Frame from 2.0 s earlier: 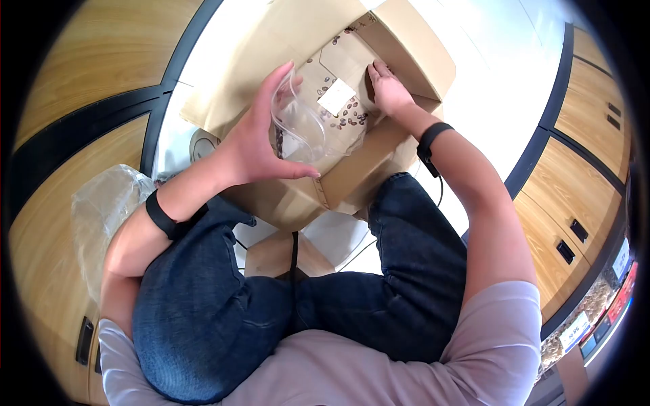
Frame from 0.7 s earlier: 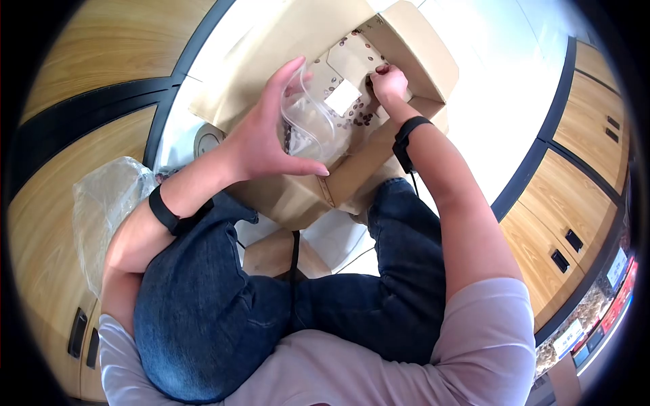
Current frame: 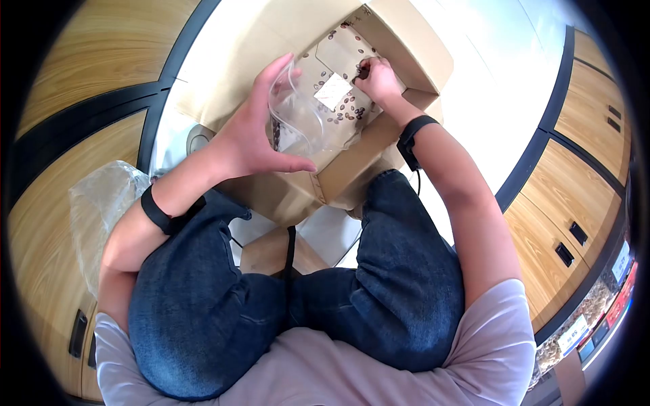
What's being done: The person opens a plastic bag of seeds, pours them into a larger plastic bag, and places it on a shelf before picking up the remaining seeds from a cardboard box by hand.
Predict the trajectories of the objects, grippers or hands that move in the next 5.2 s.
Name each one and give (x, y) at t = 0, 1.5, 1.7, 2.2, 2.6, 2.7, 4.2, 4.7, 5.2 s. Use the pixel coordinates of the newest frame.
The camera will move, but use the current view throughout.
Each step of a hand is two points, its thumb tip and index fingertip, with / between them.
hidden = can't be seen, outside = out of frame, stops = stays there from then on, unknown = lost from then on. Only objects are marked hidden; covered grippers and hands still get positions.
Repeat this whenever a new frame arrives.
clear plastic zip pouch: (296, 118) (302, 106) (298, 103) (293, 102) (293, 100) (293, 100) (287, 98) (291, 97) (288, 102)
small white desiccant packet: (332, 91) (332, 91) (332, 91) (332, 91) (332, 91) (332, 91) (325, 94) (327, 94) (343, 35)
left hand: (311, 166)/(290, 55) (316, 147)/(289, 45) (312, 148)/(284, 44) (308, 148)/(279, 43) (304, 145)/(279, 39) (305, 145)/(281, 39) (305, 145)/(276, 38) (309, 145)/(280, 37) (307, 149)/(278, 42)
right hand: (358, 78)/(363, 62) (357, 39)/(358, 28) (346, 46)/(357, 28) (337, 42)/(349, 21) (342, 74)/(348, 54) (341, 73)/(345, 51) (323, 83)/(316, 77) (335, 93)/(325, 83) (343, 39)/(342, 32)

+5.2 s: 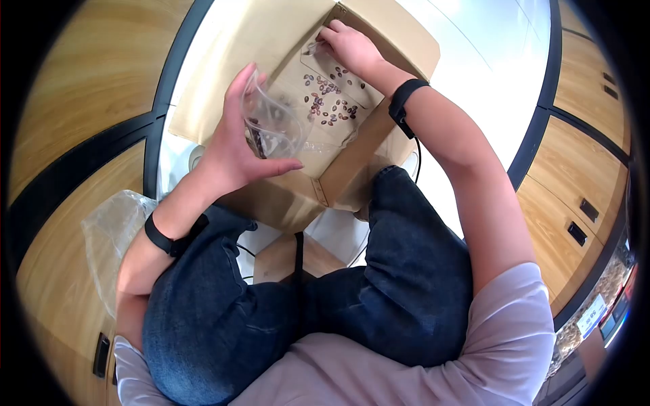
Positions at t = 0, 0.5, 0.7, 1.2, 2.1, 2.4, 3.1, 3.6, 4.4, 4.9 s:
clear plastic zip pouch: (271, 121) (267, 134) (264, 141) (259, 144) (266, 122) (267, 121) (248, 119) (240, 119) (257, 122) (250, 119)
small white desiccant packet: (322, 41) (307, 50) stops
pinch of dark brown seeds: hidden hidden hidden hidden (301, 81) (272, 103) hidden hidden hidden hidden
left hand: (297, 163)/(252, 64) (296, 173)/(245, 73) (295, 180)/(239, 81) (295, 179)/(230, 83) (297, 160)/(241, 65) (297, 158)/(243, 66) (276, 155)/(221, 62) (273, 155)/(209, 64) (287, 158)/(232, 65) (278, 154)/(225, 62)
right hand: (323, 45)/(322, 38) (314, 56)/(315, 50) (316, 68)/(315, 64) (311, 84)/(302, 78) (308, 82)/(307, 76) (289, 99)/(277, 91) (290, 103)/(275, 94) (291, 100)/(285, 97) (274, 93)/(267, 86) (293, 92)/(287, 88)

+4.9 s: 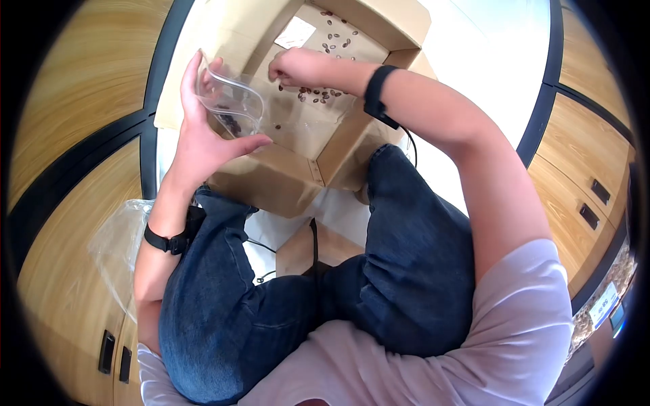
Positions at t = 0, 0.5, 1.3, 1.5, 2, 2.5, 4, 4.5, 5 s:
clear plastic zip pouch: (232, 104) (223, 107) (226, 106) (225, 106) (225, 106) (224, 106) (225, 108) (212, 112) (223, 110)
left hand: (265, 137)/(201, 50) (254, 138)/(186, 57) (259, 138)/(192, 56) (258, 138)/(192, 55) unknown
right hand: (284, 76)/(277, 73) (284, 89)/(280, 88) (288, 89)/(284, 84) (288, 88)/(285, 85) (285, 88)/(282, 85) (280, 82)/(276, 82) (276, 119)/(269, 113) (270, 120)/(270, 119) (264, 78)/(264, 74)

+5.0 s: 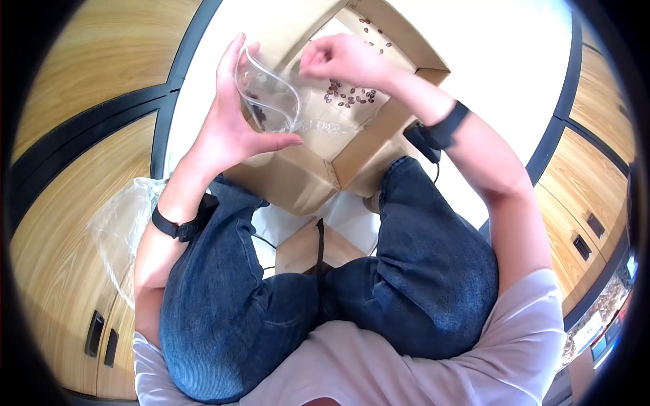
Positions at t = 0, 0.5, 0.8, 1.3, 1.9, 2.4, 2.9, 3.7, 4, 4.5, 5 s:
clear plastic zip pouch: (267, 97) (291, 95) (284, 95) (275, 94) (280, 94) (298, 98) (299, 97) (290, 95) stops
pinch of dark brown seeds: hidden hidden hidden hidden (327, 78) (304, 85) hidden hidden hidden hidden hidden
left hand: (298, 137)/(240, 34) (311, 134)/(272, 28) (308, 135)/(264, 29) (303, 135)/(251, 32) (307, 135)/(257, 33) (320, 137)/(280, 33) (321, 140)/(279, 30) (311, 139)/(268, 32) stops
right hand: (305, 73)/(305, 69) (337, 50)/(338, 42) (335, 92)/(338, 65) (332, 92)/(325, 77) (330, 77)/(331, 74) (319, 76)/(307, 65) (381, 28)/(372, 20) (357, 46)/(356, 19) (363, 49)/(368, 21) (365, 48)/(374, 22) (366, 57)/(376, 36)

